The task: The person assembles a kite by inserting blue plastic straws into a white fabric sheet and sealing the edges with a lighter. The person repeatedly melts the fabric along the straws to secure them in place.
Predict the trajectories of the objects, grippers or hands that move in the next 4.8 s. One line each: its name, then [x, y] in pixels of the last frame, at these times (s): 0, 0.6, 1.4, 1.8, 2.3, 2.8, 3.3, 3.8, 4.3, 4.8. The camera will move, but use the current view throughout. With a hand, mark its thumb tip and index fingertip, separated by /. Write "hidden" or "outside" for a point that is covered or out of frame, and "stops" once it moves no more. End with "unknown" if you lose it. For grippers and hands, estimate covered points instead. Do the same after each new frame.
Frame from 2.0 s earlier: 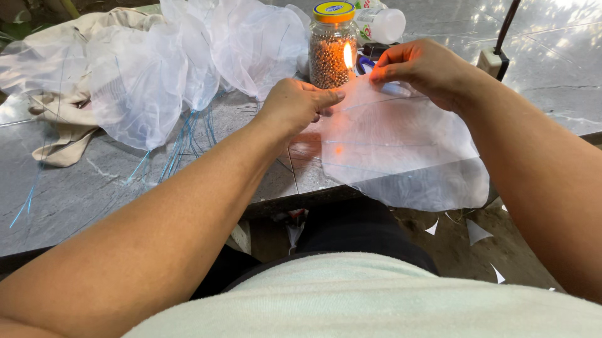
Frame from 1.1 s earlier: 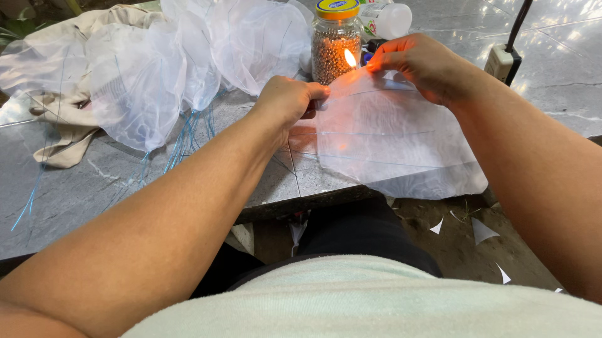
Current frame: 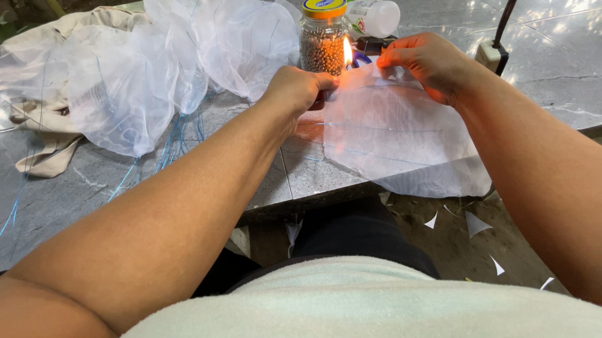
sheer white fabric piece with thin blue ribs: [404, 133] [407, 130] [405, 131] [399, 133] [400, 143] [422, 146] [435, 154] outside [116, 29] [38, 48]
left hand: [336, 80]/[331, 90] [342, 75]/[335, 84] [341, 75]/[335, 85] [331, 77]/[326, 89] [339, 85]/[333, 98] [370, 86]/[364, 99] [378, 50]/[364, 66] outside [48, 74]/[65, 78] outside/[7, 84]
right hand: [383, 63]/[384, 73] [386, 59]/[388, 70] [384, 60]/[386, 71] [377, 62]/[379, 73] [385, 59]/[376, 68] [376, 76]/[375, 80] [396, 17]/[388, 14] [183, 53]/[182, 72] [133, 104]/[134, 105] [87, 104]/[86, 99]

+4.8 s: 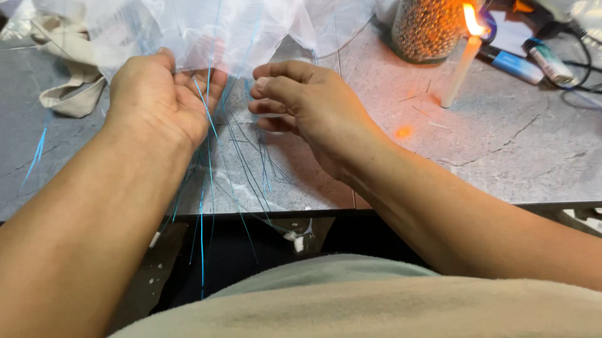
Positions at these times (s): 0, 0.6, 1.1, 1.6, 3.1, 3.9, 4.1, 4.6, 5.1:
sheer white fabric piece with thin blue ribs: [216, 21] [260, 57] [288, 30] [293, 17] [305, 11] [302, 10] [288, 2] outside outside
left hand: [161, 51]/[183, 46] [224, 77]/[242, 79] [284, 55]/[282, 56] [297, 48]/[290, 56] [346, 58]/[341, 70] [359, 59]/[352, 67] [347, 46]/[340, 56] [319, 23]/[316, 34] [316, 5]/[311, 10]
right hand: [261, 82]/[252, 76] [291, 92]/[283, 110] [311, 53]/[304, 62] [308, 47]/[311, 53] [349, 68]/[348, 71] [356, 70]/[357, 81] [369, 66]/[357, 77] [342, 59]/[340, 61] [339, 39]/[343, 38]

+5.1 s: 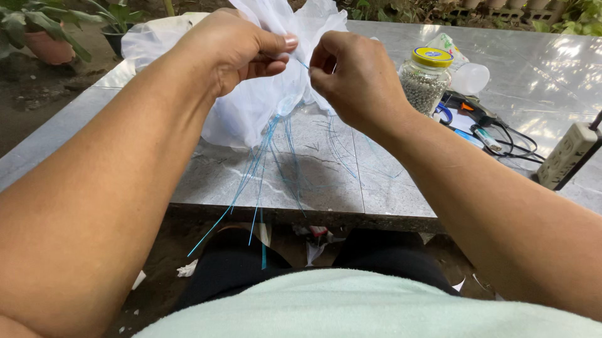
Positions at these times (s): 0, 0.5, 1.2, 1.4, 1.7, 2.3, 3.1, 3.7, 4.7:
sheer white fabric piece with thin blue ribs: [265, 12] [231, 12] [261, 11] [257, 8] [215, 5] [279, 13] [276, 16] [286, 21] [307, 18]
left hand: [294, 39]/[290, 43] [277, 31]/[286, 32] [303, 56]/[295, 60] [307, 45]/[303, 51] [301, 12]/[300, 31] [310, 36]/[309, 40] [312, 46]/[312, 50] [314, 64]/[316, 67] [319, 57]/[312, 61]
right hand: [315, 69]/[319, 67] [317, 47]/[320, 43] [312, 44]/[321, 42] [316, 44]/[324, 50] [301, 50]/[304, 59] [319, 57]/[319, 62] [324, 80]/[322, 86] [324, 72]/[311, 94] [307, 77]/[310, 90]

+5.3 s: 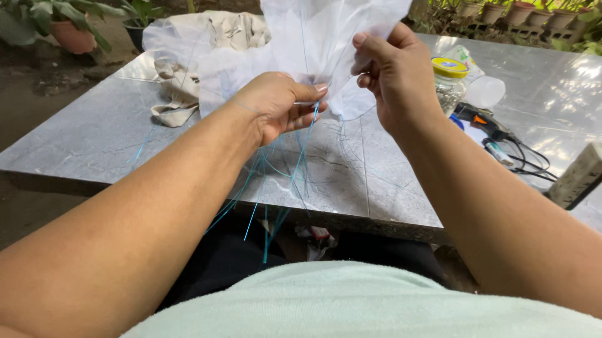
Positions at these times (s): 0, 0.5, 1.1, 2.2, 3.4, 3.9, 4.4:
sheer white fabric piece with thin blue ribs: [329, 33] [310, 50] [324, 60] [331, 87] [340, 94] [356, 92] [356, 92]
left hand: [325, 87]/[325, 91] [323, 93]/[320, 100] [305, 86]/[302, 78] [300, 85]/[300, 74] [290, 70]/[297, 56] [247, 38]/[243, 35] [351, 93]/[352, 75]
right hand: [359, 38]/[366, 38] [342, 51]/[345, 54] [351, 83]/[356, 80] [363, 91]/[364, 93] [368, 98]/[370, 91] [375, 97]/[408, 69] [389, 116]/[407, 85]

